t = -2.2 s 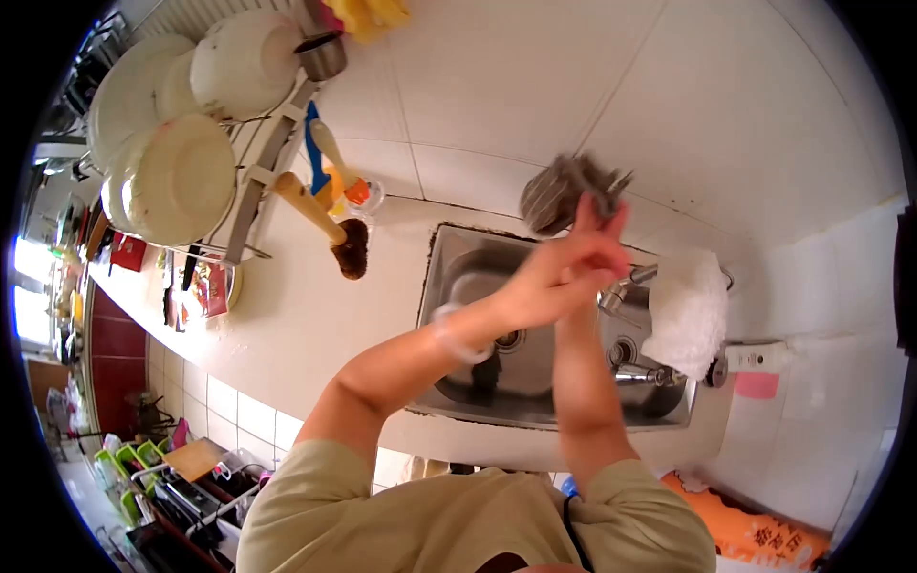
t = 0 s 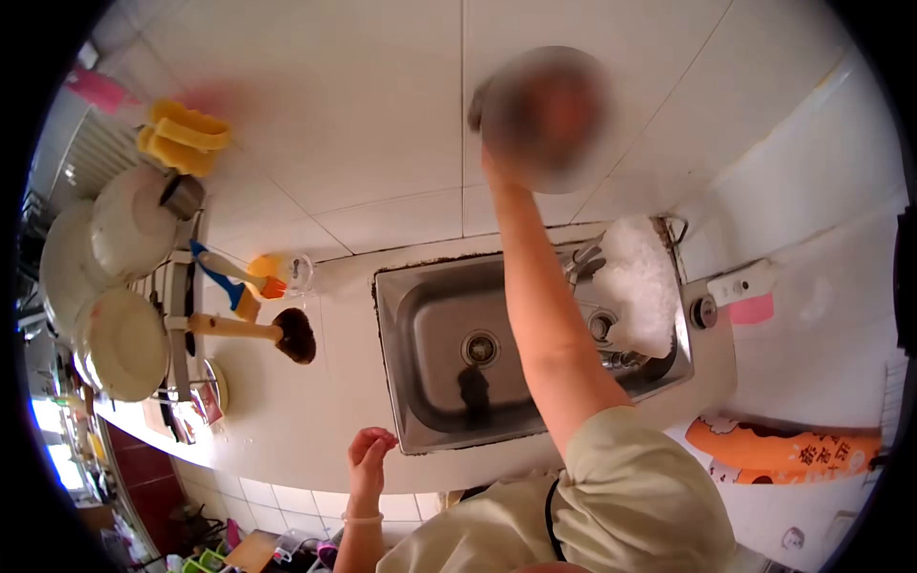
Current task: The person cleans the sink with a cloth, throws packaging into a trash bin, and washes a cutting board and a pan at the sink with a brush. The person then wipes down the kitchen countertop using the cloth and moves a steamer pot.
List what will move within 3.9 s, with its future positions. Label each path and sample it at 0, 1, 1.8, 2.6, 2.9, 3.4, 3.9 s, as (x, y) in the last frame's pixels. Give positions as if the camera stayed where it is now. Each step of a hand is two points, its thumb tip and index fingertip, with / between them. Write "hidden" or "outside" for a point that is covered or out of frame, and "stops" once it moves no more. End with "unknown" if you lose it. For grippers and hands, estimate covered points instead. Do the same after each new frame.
gray cleaning cloth: (494, 103) hidden (661, 201) (587, 236) (617, 238) (641, 237) (583, 280)

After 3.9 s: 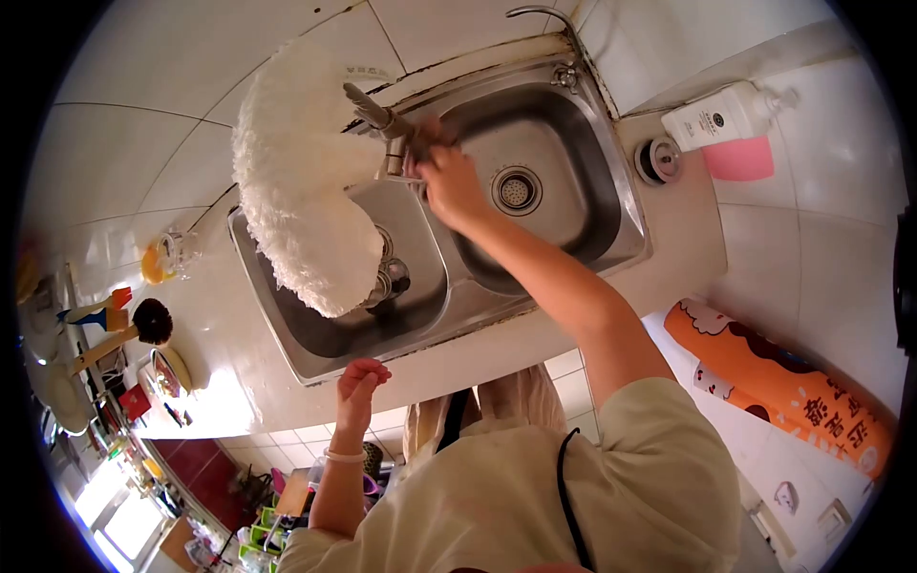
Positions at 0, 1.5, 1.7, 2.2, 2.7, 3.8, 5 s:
gray cleaning cloth: (427, 143) (778, 235) (790, 244) (805, 222) (759, 171) (749, 344) (758, 285)
round metal sink stopper: (659, 160) (674, 187) (757, 161) (775, 145) (669, 153) (785, 152) (662, 144)
white pump bottle: (719, 117) (719, 117) (719, 117) (723, 132) (607, 170) (736, 167) (713, 118)
left hand: (372, 375)/(375, 364) (675, 194)/(661, 172) (754, 163)/(754, 134) (776, 151)/(773, 136) (678, 159)/(664, 114) (787, 159)/(781, 147) (652, 154)/(628, 128)
right hand: (423, 180)/(417, 166) (682, 219)/(710, 200) (680, 218)/(708, 197) (679, 187)/(705, 165) (651, 151)/(661, 126) (632, 321)/(644, 295) (651, 263)/(656, 259)

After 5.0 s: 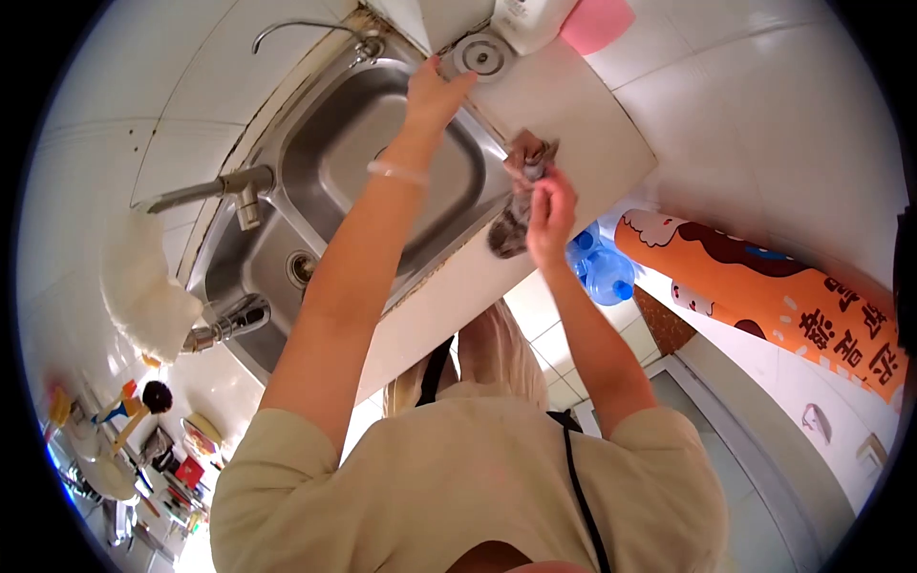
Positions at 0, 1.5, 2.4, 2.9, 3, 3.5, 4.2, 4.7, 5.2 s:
gray cleaning cloth: (521, 193) (180, 224) (330, 220) (312, 242) (313, 245) (313, 245) (395, 208) (409, 159) (357, 247)
chrome swivel faucet: (222, 324) (222, 324) (268, 269) (302, 197) (302, 197) (302, 197) (295, 104) (298, 117) (289, 123)
fluffy white towel: (143, 289) (143, 289) (173, 247) (189, 204) stops
left hand: (466, 76)/(438, 63) (319, 345)/(312, 331) (279, 280)/(257, 264) (315, 237)/(260, 195) (319, 241)/(265, 191) (312, 249)/(261, 216) (313, 118)/(286, 120) (309, 116)/(282, 115) (308, 129)/(281, 123)
right hand: (519, 193)/(522, 187) (276, 152)/(263, 133) (407, 224)/(395, 224) (403, 186)/(394, 169) (396, 184)/(393, 171) (343, 197)/(335, 203) (418, 213)/(411, 200) (447, 174)/(450, 169) (393, 250)/(393, 246)

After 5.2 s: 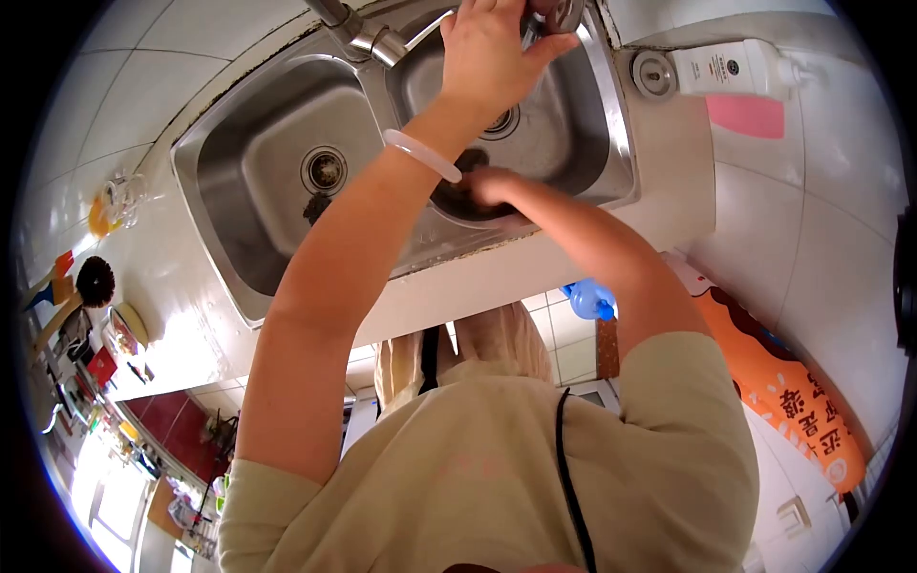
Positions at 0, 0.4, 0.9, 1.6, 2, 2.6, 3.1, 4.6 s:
gray cleaning cloth: (466, 179) (458, 212) (382, 288) (301, 287) (270, 284) (238, 280) (238, 259) (285, 230)
chrome swivel faucet: (553, 14) (546, 30) (552, 71) (191, 202) (230, 236) stops
left hand: (568, 38)/(529, 4) (563, 47)/(529, 8) (571, 79)/(529, 41) (240, 231)/(245, 187) (220, 245)/(208, 198) (280, 254)/(285, 230) (301, 184)/(322, 179) (326, 183)/(350, 177)
right hand: (466, 194)/(461, 188) (470, 251)/(460, 221) (392, 291)/(383, 280) (344, 233)/(344, 215) (242, 320)/(231, 305) (304, 201)/(317, 186) (302, 186)/(318, 179) (320, 179)/(361, 162)

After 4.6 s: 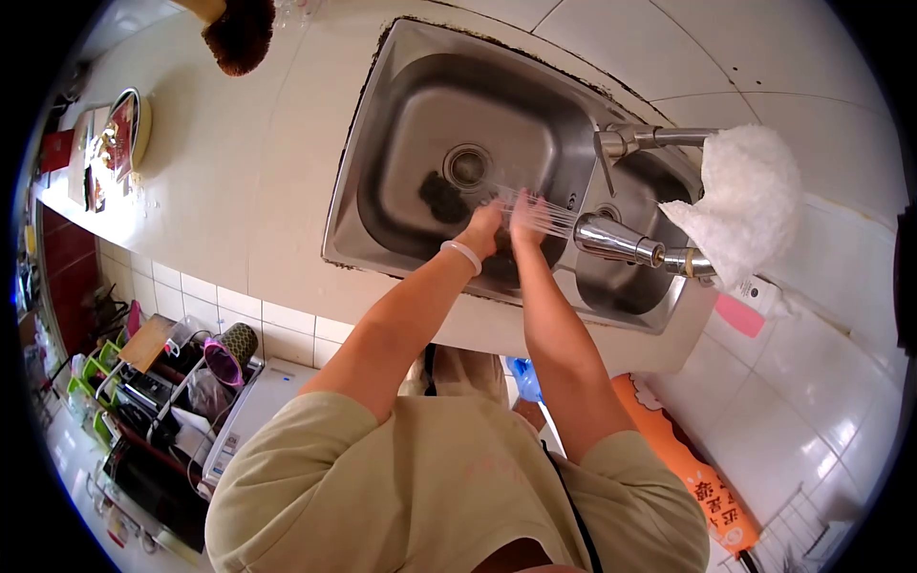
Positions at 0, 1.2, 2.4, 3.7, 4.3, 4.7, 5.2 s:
gray cleaning cloth: (506, 218) (479, 218) (524, 200) (500, 201) (477, 206) (472, 200) (499, 176)
left hand: (502, 192)/(513, 201) (479, 186)/(482, 184) (523, 171)/(520, 174) (504, 173)/(503, 179) (464, 168)/(476, 176) (458, 171)/(477, 179) (474, 160)/(482, 170)
right hand: (506, 187)/(528, 197) (597, 267)/(600, 204) (535, 178)/(526, 184) (575, 178)/(567, 183) (511, 171)/(466, 177) (460, 198)/(466, 177) (488, 154)/(486, 164)

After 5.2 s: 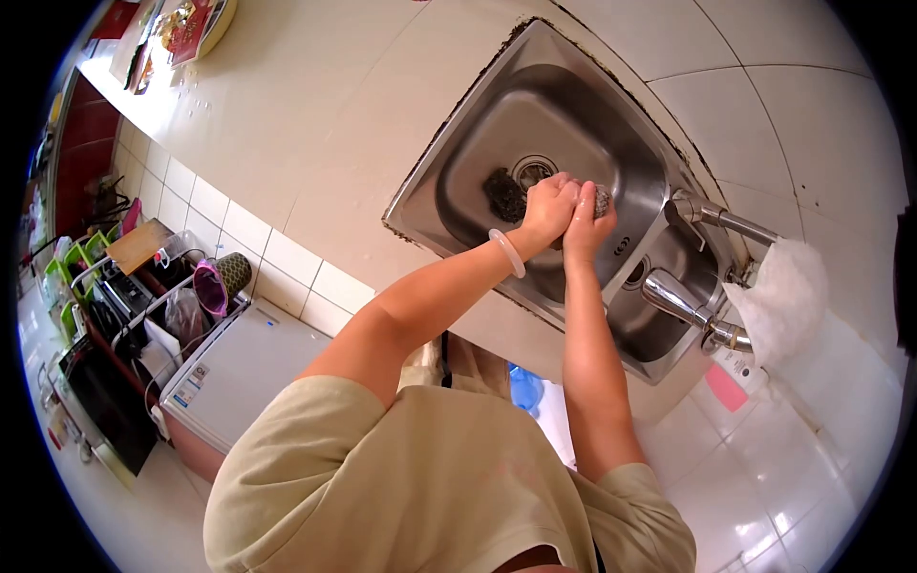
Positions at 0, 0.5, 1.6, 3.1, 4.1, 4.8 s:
gray cleaning cloth: (589, 205) (560, 198) (623, 218) (517, 35) (189, 129) (560, 355)
left hand: (573, 182)/(572, 193) (557, 186)/(544, 180) (539, 146)/(542, 135) (328, 187)/(336, 170) (266, 321)/(264, 314) (354, 378)/(360, 373)
right hand: (589, 183)/(581, 190) (587, 178)/(581, 177) (660, 224)/(638, 208) (456, 28)/(499, 7) (188, 178)/(175, 158) (551, 371)/(577, 359)

